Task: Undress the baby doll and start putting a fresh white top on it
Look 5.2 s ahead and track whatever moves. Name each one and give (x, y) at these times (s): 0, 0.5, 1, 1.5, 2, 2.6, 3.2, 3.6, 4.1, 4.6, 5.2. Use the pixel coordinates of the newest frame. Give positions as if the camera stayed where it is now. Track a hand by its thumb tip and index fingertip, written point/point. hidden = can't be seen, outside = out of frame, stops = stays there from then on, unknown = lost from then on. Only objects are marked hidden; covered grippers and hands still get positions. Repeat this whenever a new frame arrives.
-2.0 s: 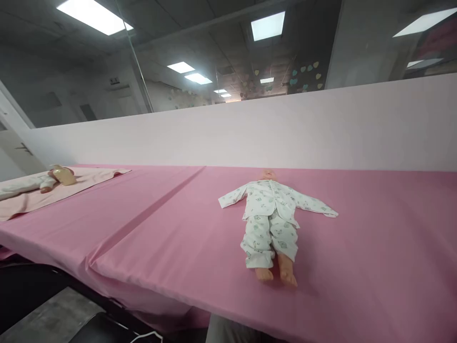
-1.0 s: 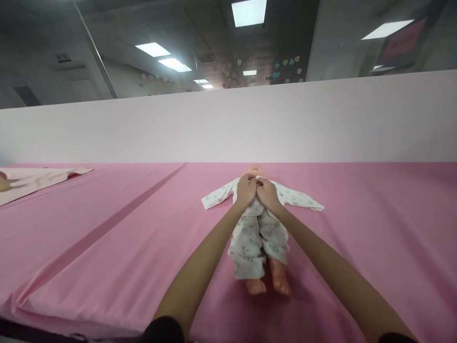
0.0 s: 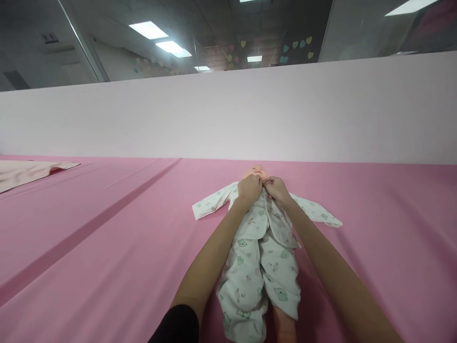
left hand: (261, 179)/(260, 184) (258, 181)/(256, 184) (256, 177)/(257, 184) (258, 180)/(258, 183) (261, 177)/(259, 180) (266, 183)/(264, 178) (264, 191)/(263, 182) (267, 190)/(268, 182) (259, 206)/(269, 198) (266, 210)/(269, 198) (267, 191)/(271, 183)

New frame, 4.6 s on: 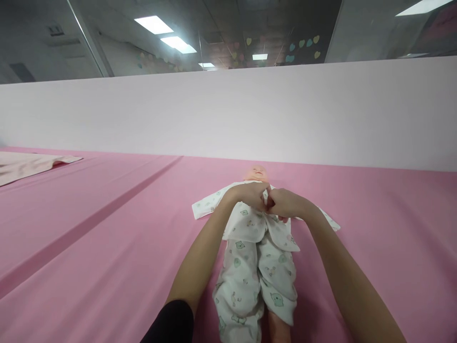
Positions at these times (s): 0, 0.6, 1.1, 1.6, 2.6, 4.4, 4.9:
white patterned baby shirt: (262, 219) (260, 213) (260, 213) (271, 209) (287, 223) stops
white patterned baby pants: (256, 281) (256, 281) (256, 281) (256, 281) (256, 281) (256, 281) (288, 301)
left hand: (266, 213)/(269, 200) (268, 194)/(272, 185) (267, 197)/(265, 193) (261, 202)/(263, 191) (272, 187)/(266, 191) unknown
right hand: (274, 215)/(273, 214) (268, 201)/(281, 206) (270, 199)/(281, 199) unknown

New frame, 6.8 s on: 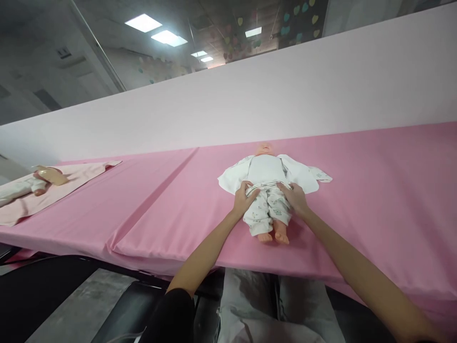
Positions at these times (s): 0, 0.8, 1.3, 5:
left hand: (258, 190)/(253, 187) (257, 188)/(251, 183) (275, 247)/(261, 204) outside
right hand: (279, 183)/(286, 190) (281, 182)/(285, 190) (275, 240)/(285, 208) unknown

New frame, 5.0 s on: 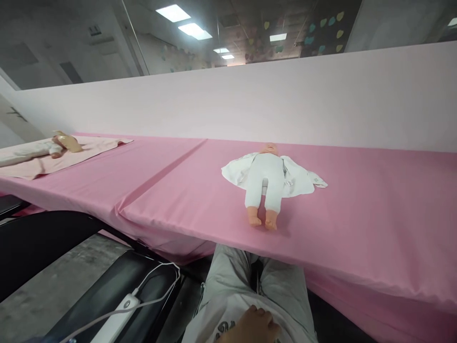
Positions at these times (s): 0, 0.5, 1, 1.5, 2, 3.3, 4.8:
white patterned baby shirt: (287, 174) (287, 174) (287, 174) (276, 174) (280, 175) stops
baby doll: (266, 176) (266, 176) (266, 176) (270, 178) (272, 178) (272, 179) (277, 180)

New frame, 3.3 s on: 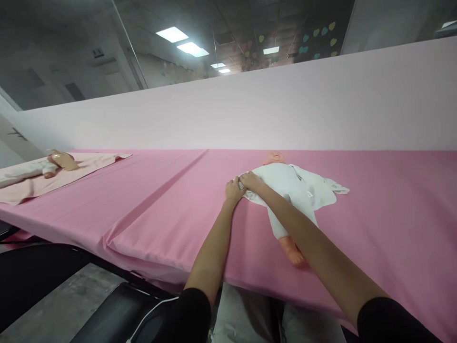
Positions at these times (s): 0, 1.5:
right hand: (245, 182)/(242, 181) (255, 172)/(252, 168)

